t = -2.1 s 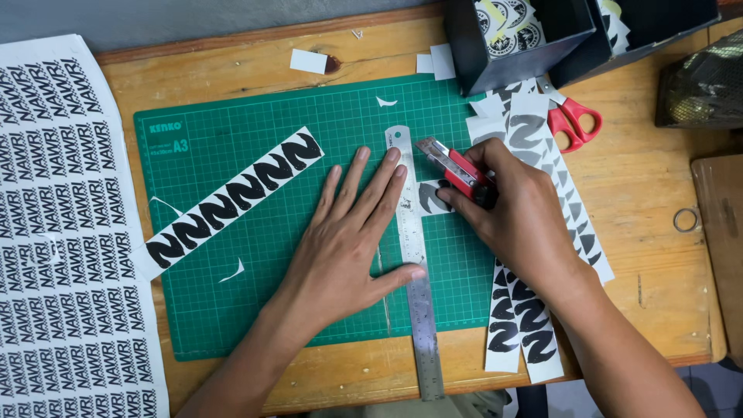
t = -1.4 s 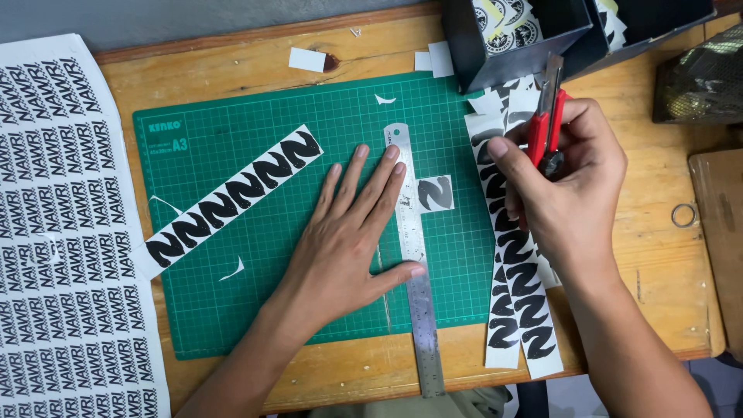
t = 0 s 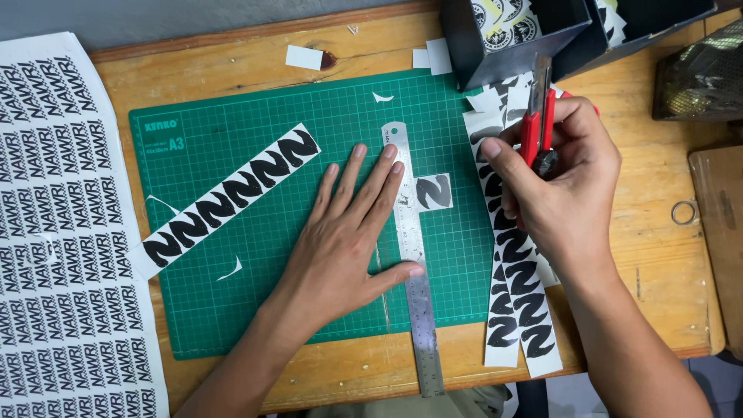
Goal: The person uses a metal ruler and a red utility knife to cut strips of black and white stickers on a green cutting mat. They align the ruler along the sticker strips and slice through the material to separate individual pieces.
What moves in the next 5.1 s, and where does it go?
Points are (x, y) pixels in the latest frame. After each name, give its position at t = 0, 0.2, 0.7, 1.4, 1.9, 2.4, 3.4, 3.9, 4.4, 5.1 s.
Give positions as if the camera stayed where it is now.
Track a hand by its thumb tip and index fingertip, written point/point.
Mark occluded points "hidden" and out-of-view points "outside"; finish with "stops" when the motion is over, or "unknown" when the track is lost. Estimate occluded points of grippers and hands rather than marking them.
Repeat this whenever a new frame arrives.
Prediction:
red utility knife: (537, 122) (536, 122) (528, 124) (473, 148) (475, 139) (434, 213) (424, 231) (450, 259) (436, 159) (435, 191)
metal ruler: (412, 257) (412, 257) (412, 257) (412, 257) (412, 257) (412, 257) (412, 257) (412, 257) (412, 257) (395, 270)
single black N sticker: (433, 192) (433, 192) (433, 192) (433, 192) (433, 192) (433, 192) (433, 192) (433, 192) (423, 192) (420, 201)
left hand: (426, 267)/(403, 165) (426, 267)/(403, 166) (424, 266)/(404, 177) (421, 266)/(404, 198) (422, 269)/(404, 198) (422, 270)/(402, 196) (417, 272)/(400, 200) (419, 270)/(399, 199) (419, 272)/(390, 202) (410, 249)/(379, 188)
right hand: (487, 139)/(533, 136) (487, 139)/(530, 135) (478, 143)/(524, 140) (459, 176)/(471, 134) (461, 171)/(472, 115) (443, 247)/(425, 188) (435, 272)/(427, 209) (451, 294)/(450, 228) (439, 194)/(449, 161) (432, 221)/(442, 186)

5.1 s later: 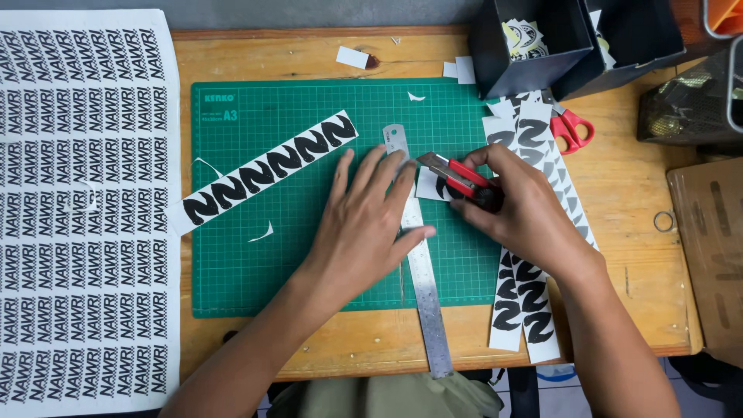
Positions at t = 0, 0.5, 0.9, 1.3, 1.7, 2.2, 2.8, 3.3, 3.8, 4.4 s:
red utility knife: (460, 179) (490, 165) (486, 167) (530, 158) (482, 154) (468, 175) (504, 127) (444, 175) (449, 170) (487, 155)
single black N sticker: (446, 187) (443, 189) (447, 200) (474, 182) (443, 187) (438, 172) (438, 172) (428, 175) (432, 175) (443, 193)
small white paper offcut: (426, 183) (417, 191) (429, 195) (384, 158) (419, 183) (441, 196) (459, 113) (445, 48) stops
left hand: (434, 229)/(412, 170) (420, 184)/(407, 201) (431, 192)/(425, 205) (381, 150)/(386, 168) (418, 180)/(415, 189) (426, 199)/(425, 201) (413, 183)/(414, 182) (406, 198)/(416, 184) (412, 199)/(421, 173) (427, 197)/(422, 198)
right hand: (455, 206)/(467, 174) (455, 202)/(481, 164) (447, 200)/(469, 175) (477, 179)/(514, 157) (447, 185)/(472, 162) (445, 201)/(455, 202) (471, 143)/(472, 126) (438, 196)/(450, 174) (445, 192)/(459, 173) (453, 182)/(475, 171)

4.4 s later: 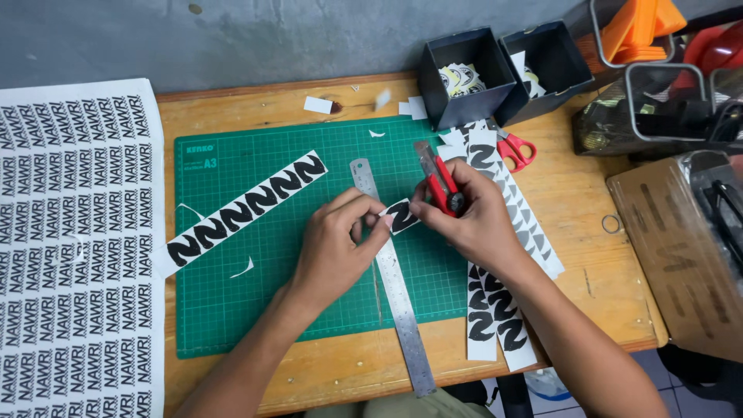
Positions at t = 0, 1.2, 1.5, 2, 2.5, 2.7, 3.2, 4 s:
red utility knife: (439, 180) (560, 135) (474, 162) (470, 169) (432, 191) (438, 183) (413, 205) (386, 200)
strip of black N stickers: (243, 212) (243, 212) (243, 212) (243, 212) (268, 211) (299, 221) (305, 232) (265, 231)
left hand: (390, 222)/(386, 223) (379, 222)/(366, 182) (383, 230)/(366, 180) (389, 236)/(378, 187) (357, 203)/(324, 159) (387, 230)/(364, 177) (359, 221)/(353, 191) (304, 194)/(314, 186)
right hand: (413, 207)/(430, 195) (523, 117)/(525, 131) (471, 183)/(490, 182) (465, 212)/(488, 191) (429, 218)/(448, 204) (429, 209)/(452, 197) (408, 225)/(424, 212) (374, 221)/(396, 207)

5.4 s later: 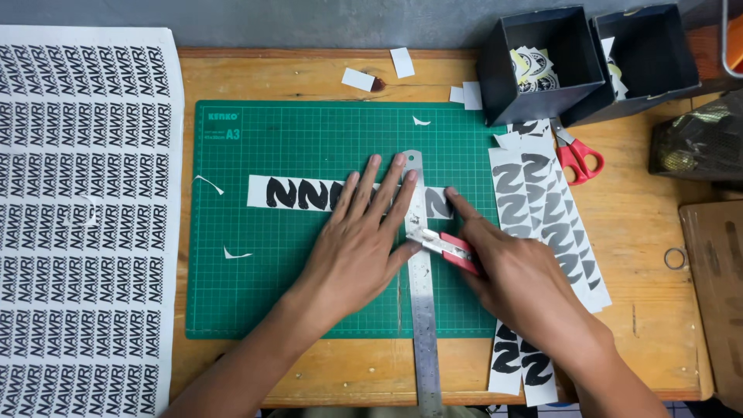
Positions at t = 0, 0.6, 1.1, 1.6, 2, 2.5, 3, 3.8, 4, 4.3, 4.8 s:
red utility knife: (450, 250) (510, 205) (503, 190) (474, 195) (474, 195) (473, 195) (473, 195) (474, 195) (474, 196) (474, 196) (494, 187)
strip of black N stickers: (352, 197) (361, 210) stops
left hand: (423, 243)/(417, 172) (434, 250)/(426, 178) (436, 250)/(423, 177) (440, 265)/(427, 181) (438, 260)/(431, 186) (439, 274)/(430, 188) stops
right hand: (455, 262)/(463, 243) (493, 211)/(487, 189) (487, 198)/(480, 174) (459, 209)/(472, 197) (458, 210)/(472, 196) (460, 209)/(472, 194) (459, 210)/(472, 195) (460, 210)/(471, 194) (459, 210)/(471, 193) (460, 209)/(471, 191) (468, 197)/(472, 179)

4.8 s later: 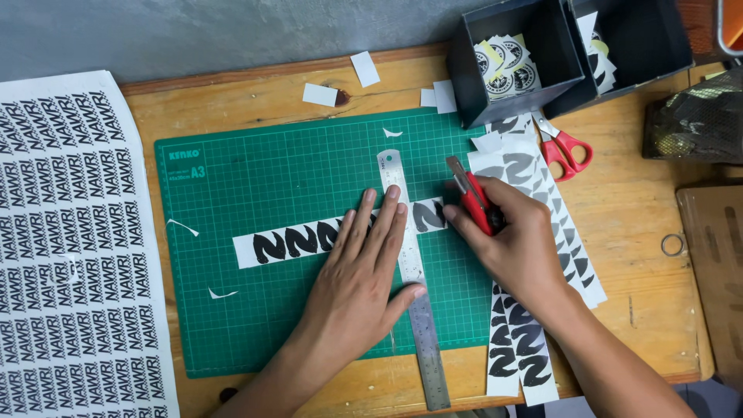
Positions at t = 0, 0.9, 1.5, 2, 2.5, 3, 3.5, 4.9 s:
red utility knife: (472, 197) (518, 191) (447, 207) (447, 206) (448, 206) (448, 206) (448, 206) (464, 196)
right hand: (446, 210)/(450, 189) (477, 192)/(477, 177) (445, 214)/(447, 195) (445, 214)/(447, 194) (444, 213)/(448, 192) (444, 214)/(448, 192) (444, 216)/(449, 192) (448, 207)/(458, 196)

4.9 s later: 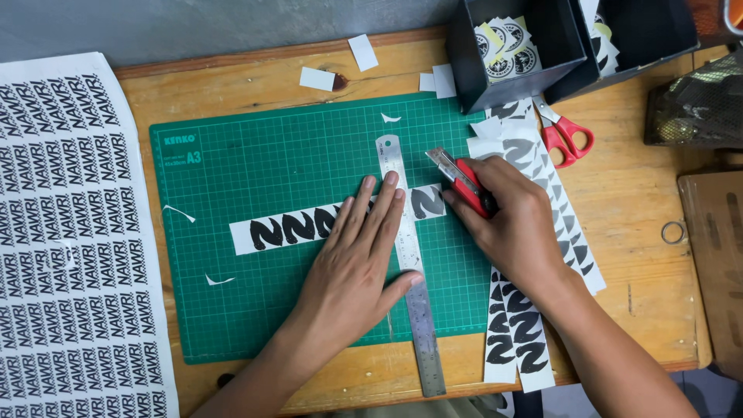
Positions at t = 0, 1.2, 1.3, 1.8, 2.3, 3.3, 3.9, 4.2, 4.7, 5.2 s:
red utility knife: (462, 182) (460, 182) (461, 182) (460, 182) (464, 180) (486, 169) (448, 207) (431, 216) (421, 216) (422, 236)
right hand: (446, 193)/(456, 182) (446, 193)/(456, 180) (446, 193)/(455, 177) (446, 193)/(457, 180) (447, 193)/(455, 175) (455, 187)/(460, 161) (452, 241)/(453, 183) (441, 249)/(438, 193) (435, 256)/(429, 194) (433, 280)/(431, 220)

